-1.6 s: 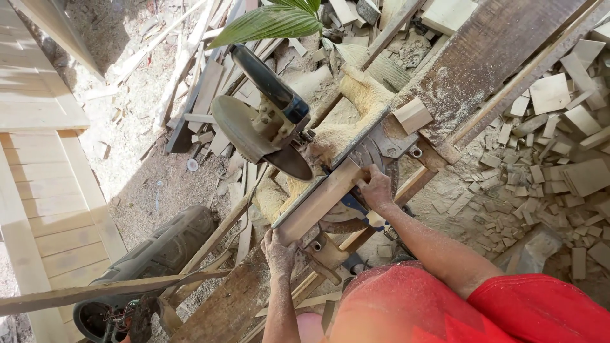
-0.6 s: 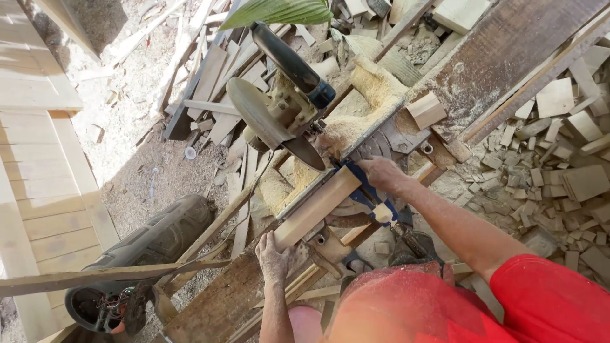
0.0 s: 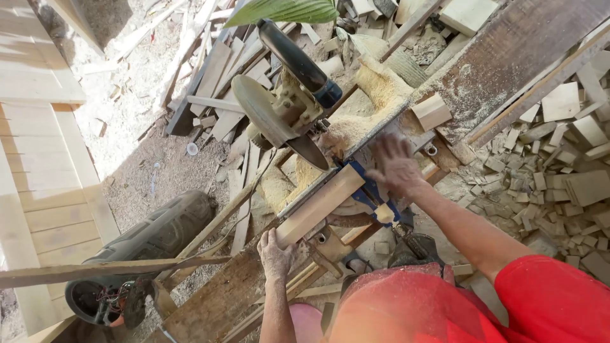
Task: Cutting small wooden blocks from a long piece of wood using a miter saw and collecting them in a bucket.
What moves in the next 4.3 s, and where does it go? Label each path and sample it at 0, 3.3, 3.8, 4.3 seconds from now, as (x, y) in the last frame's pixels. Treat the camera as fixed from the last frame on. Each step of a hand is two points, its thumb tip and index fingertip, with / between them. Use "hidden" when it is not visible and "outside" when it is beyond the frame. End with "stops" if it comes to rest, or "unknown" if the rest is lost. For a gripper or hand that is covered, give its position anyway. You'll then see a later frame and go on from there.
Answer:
wooden stock piece: (319, 206) hidden hidden (355, 229)
miter saw head: (284, 95) hidden hidden (383, 189)
right hand: (367, 176)/(373, 145) (303, 216)/(305, 232) unknown

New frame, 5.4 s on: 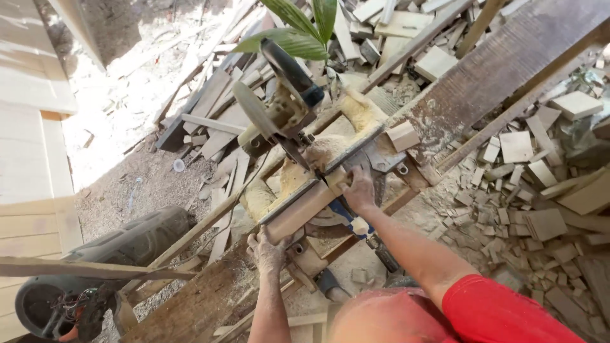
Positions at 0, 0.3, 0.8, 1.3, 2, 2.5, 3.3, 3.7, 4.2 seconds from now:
wooden stock piece: (297, 213) (304, 211) (316, 204) (311, 196) (312, 197) (314, 195) (307, 203) stops
miter saw head: (276, 103) (276, 103) (276, 103) (276, 103) (276, 103) (276, 103) (306, 156) (316, 160) (315, 160)
small wooden block: (337, 180) (430, 122) (438, 119) stops
left hand: (291, 237)/(264, 223) (288, 242)/(265, 223) (298, 235)/(276, 218) (296, 224)/(271, 217) (297, 224)/(274, 215) (298, 218)/(286, 207) stops
right hand: (343, 182)/(353, 172) (430, 126)/(439, 123) (344, 191)/(351, 178) (342, 182)/(350, 172) (342, 180)/(350, 172) (355, 92)/(351, 97) (358, 169)/(365, 149) (376, 192)/(388, 183) (378, 194)/(388, 184)

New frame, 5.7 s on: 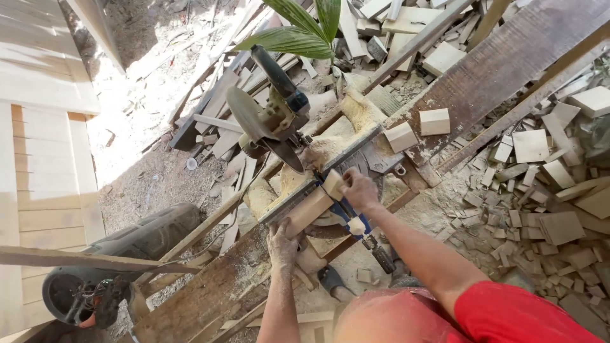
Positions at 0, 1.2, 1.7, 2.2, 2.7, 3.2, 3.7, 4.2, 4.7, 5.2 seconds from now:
wooden stock piece: (307, 212) (321, 198) (319, 198) (322, 197) (317, 195) (313, 200) (309, 199) (310, 200) (307, 202) (310, 205)
miter saw head: (270, 112) (270, 112) (270, 112) (265, 118) (271, 139) (304, 160) (303, 168) (307, 165) (279, 131) (269, 115)
small wooden block: (335, 185) (420, 126) stops
left hand: (297, 241)/(284, 223) (310, 221)/(289, 208) (314, 221)/(300, 208) (313, 217)/(300, 206) (312, 215)/(298, 203) (313, 215)/(298, 202) (311, 215)/(296, 202) (310, 215)/(296, 203) (306, 221)/(288, 205) (306, 226)/(292, 210)
right hand: (343, 184)/(349, 179) (344, 189)/(348, 181) (342, 187)/(348, 183) (261, 72)/(267, 51) (284, 112)/(276, 84) (360, 196)/(361, 182) (363, 197)/(364, 185) (369, 204)/(372, 195) (290, 105)/(287, 69) (338, 177)/(353, 173)

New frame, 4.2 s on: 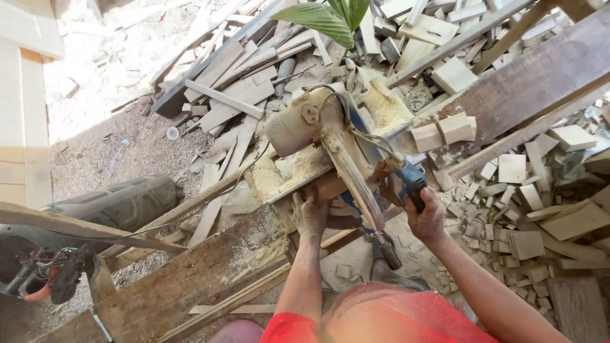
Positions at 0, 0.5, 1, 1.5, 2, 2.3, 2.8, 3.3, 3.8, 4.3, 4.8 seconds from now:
wooden stock piece: (331, 186) (329, 188) (331, 192) (329, 190) (343, 182) (348, 178) (349, 175) (348, 178) (349, 175) (339, 181) (333, 181)
miter saw head: (341, 148) (330, 104) (322, 84) (322, 84) (322, 84) (322, 84) (322, 84) (322, 84) (322, 88) (348, 144) (350, 144)
small wooden block: hidden (361, 170) (362, 173) (484, 115) (494, 110) stops
left hand: (329, 202)/(314, 187) (326, 208)/(308, 189) (324, 213)/(311, 195) (324, 209)/(310, 192) (336, 200)/(326, 188) (342, 195)/(333, 183) (342, 193)/(333, 181) (344, 193)/(332, 181) (344, 193)/(332, 181) (341, 192)/(333, 178) (339, 192)/(329, 177)
right hand: (408, 199)/(424, 191) (362, 76)/(370, 31) (364, 166)/(378, 164) (484, 124)/(492, 119) (396, 172)/(390, 165) (367, 180)/(368, 171) (368, 178)/(369, 169) (369, 181)/(368, 173) (331, 34)/(337, 25) (413, 172)/(421, 147) (416, 188)/(431, 174)

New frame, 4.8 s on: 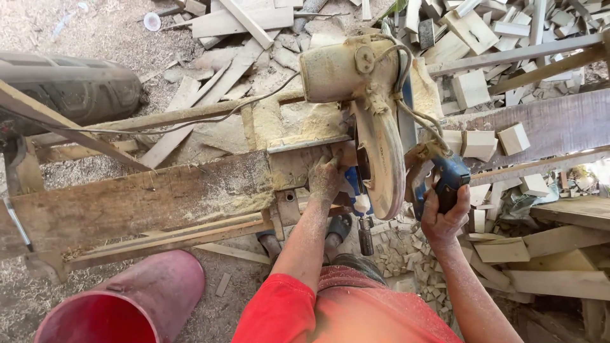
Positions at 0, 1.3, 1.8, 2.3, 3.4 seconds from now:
wooden stock piece: (344, 154) (331, 173) (330, 207) (260, 264) hidden
miter saw head: (383, 124) (385, 56) (384, 40) stops
small wooden block: hidden (371, 163) (373, 153) (502, 154) hidden
left hand: (346, 168)/(341, 149) (345, 184)/(306, 163) (341, 219)/(316, 192) (266, 264)/(247, 237) (456, 157)/(414, 135)
right hand: (434, 194)/(464, 187) (481, 42)/(472, 27) (363, 159)/(391, 146) (506, 149)/(498, 145) (476, 134)/(511, 143)

